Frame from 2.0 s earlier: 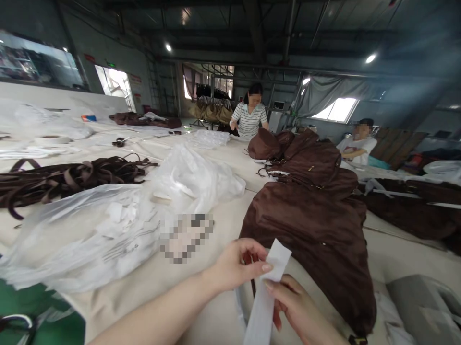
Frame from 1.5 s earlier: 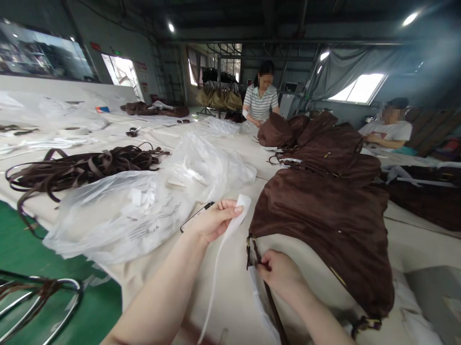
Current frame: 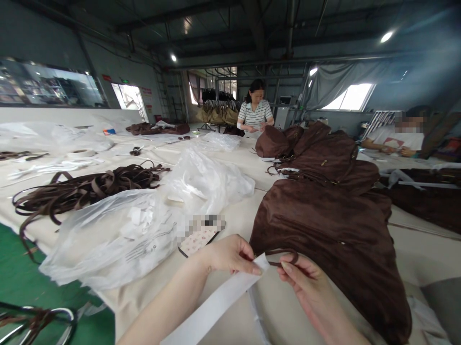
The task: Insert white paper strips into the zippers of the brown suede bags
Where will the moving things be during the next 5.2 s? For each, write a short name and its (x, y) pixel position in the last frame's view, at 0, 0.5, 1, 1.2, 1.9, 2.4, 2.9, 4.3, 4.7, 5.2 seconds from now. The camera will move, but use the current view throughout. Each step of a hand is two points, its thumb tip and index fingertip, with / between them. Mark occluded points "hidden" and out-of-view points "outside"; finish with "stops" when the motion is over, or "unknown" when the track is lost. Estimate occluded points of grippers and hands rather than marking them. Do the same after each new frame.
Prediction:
brown suede bag: (331, 235) (332, 233) (329, 232) (330, 233) (349, 242) (353, 249) (364, 249) (353, 243) (352, 242) (358, 244)
white paper strip: (216, 304) (216, 302) (207, 307) (202, 303) outside outside outside (224, 321) (228, 316) (249, 260)
left hand: (263, 276)/(250, 275) (271, 277)/(257, 281) (264, 277)/(247, 284) (258, 278)/(238, 282) (242, 301)/(219, 321) (260, 321)/(238, 341) (255, 284)/(239, 304) (250, 257)/(247, 268) (252, 257)/(249, 267) (258, 271)/(257, 268)
right hand: (285, 266)/(284, 259) (274, 268)/(270, 270) (268, 267)/(272, 293) (260, 277)/(265, 302) (260, 263)/(265, 281) (253, 272)/(260, 279) (254, 266)/(258, 275) (259, 259)/(251, 255) (256, 254)/(255, 268) (258, 260)/(265, 272)

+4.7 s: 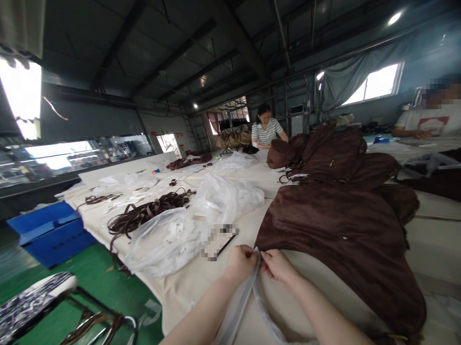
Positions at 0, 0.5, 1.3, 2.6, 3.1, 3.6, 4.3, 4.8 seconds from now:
brown suede bag: (340, 232) (340, 231) (335, 231) hidden (304, 224) (303, 228) (309, 224) (312, 225)
white paper strip: (238, 302) (253, 255) (225, 306) hidden (233, 293) (231, 296) (233, 311) (233, 312)
left hand: (257, 253)/(256, 263) (259, 263)/(260, 262) (260, 250)/(260, 262) unknown
right hand: (262, 253)/(261, 264) (262, 256)/(266, 264) (261, 246)/(266, 254) outside unknown

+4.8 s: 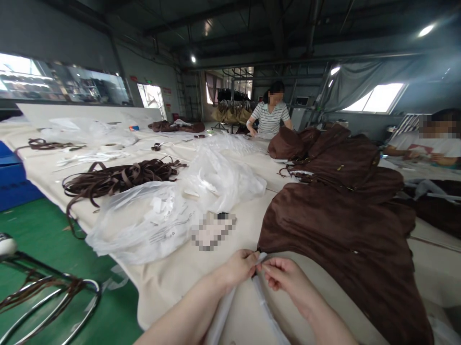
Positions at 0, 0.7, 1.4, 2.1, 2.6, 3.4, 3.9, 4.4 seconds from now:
brown suede bag: (340, 238) (357, 252) (365, 259) (368, 259) (373, 261) (335, 240) (322, 197) (365, 236)
white paper strip: (225, 309) (235, 328) (250, 275) (225, 329) (212, 333) (250, 312) (288, 301) outside
left hand: (262, 251)/(259, 270) (265, 273)/(272, 299) (253, 295)/(259, 281) (258, 277)/(259, 287) (266, 299)/(263, 301) (254, 230)/(251, 240) (251, 227)/(249, 237) (247, 220)/(251, 231)
right hand: (262, 265)/(261, 271) (264, 279)/(268, 288) (267, 282)/(268, 295) (263, 282)/(263, 293) (264, 275)/(270, 302) (310, 272)/(306, 244) (346, 217)/(348, 212) (344, 243)/(348, 236)

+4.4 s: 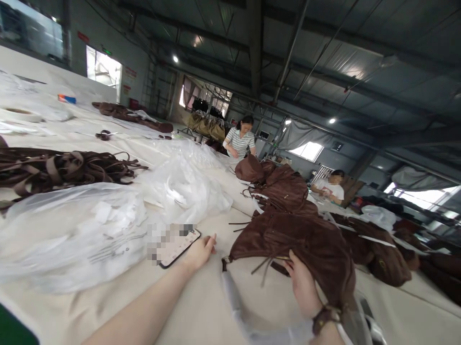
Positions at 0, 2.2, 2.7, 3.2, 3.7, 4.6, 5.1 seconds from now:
brown suede bag: (299, 249) hidden (310, 281) (310, 281) (310, 281) (306, 277) (306, 278)
white paper strip: hidden (234, 244) (290, 296) (270, 314) (261, 297) outside (251, 323)
left hand: (216, 236)/(216, 247) (235, 256)/(236, 247) (274, 286)/(276, 318) (283, 277)/(274, 285) (268, 265)/(255, 275) (250, 331)/(242, 331) (255, 328)/(247, 331)

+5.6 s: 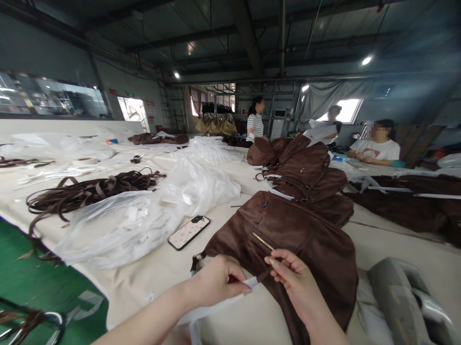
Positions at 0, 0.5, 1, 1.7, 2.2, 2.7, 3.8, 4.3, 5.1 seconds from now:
brown suede bag: (290, 244) (291, 249) (290, 248) (290, 246) (290, 246) (287, 246) (283, 241) (285, 244) (279, 242)
white paper strip: (218, 303) (219, 308) (226, 290) (234, 275) (237, 275) (245, 281) (260, 277) (248, 288) (247, 308)
left hand: (253, 292)/(248, 293) (266, 268)/(244, 279) (272, 262)/(256, 271) (276, 266)/(260, 269) (280, 267)/(266, 269) (277, 262)/(270, 266) (284, 259)/(277, 266) (282, 260)/(280, 268) (277, 262)/(280, 267)
right hand: (275, 261)/(274, 254) (273, 257)/(268, 255) (286, 252)/(272, 252) (295, 264)/(284, 257) (290, 270)/(277, 264) (296, 265)/(285, 260) (300, 263)/(289, 262) (292, 265)/(281, 262) (284, 266)/(282, 275)

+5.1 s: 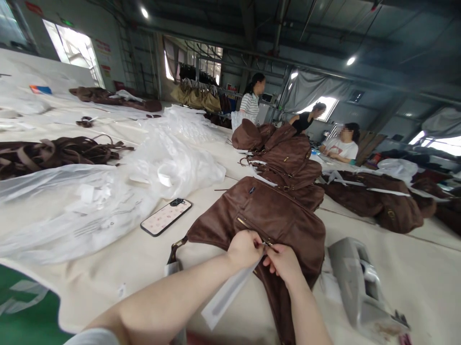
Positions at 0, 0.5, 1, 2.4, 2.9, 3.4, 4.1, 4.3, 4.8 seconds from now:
white paper strip: (230, 287) (238, 293) (259, 250) (231, 265) (260, 243) (225, 280) (223, 284) (222, 285) (257, 249)
left hand: (261, 245)/(263, 249) (260, 260)/(263, 261) (266, 249)/(261, 257) (260, 246)/(256, 254) (258, 246)/(256, 255) (257, 247)/(260, 256) (258, 249)/(259, 257) (260, 242)/(257, 254) (260, 254)/(258, 257)

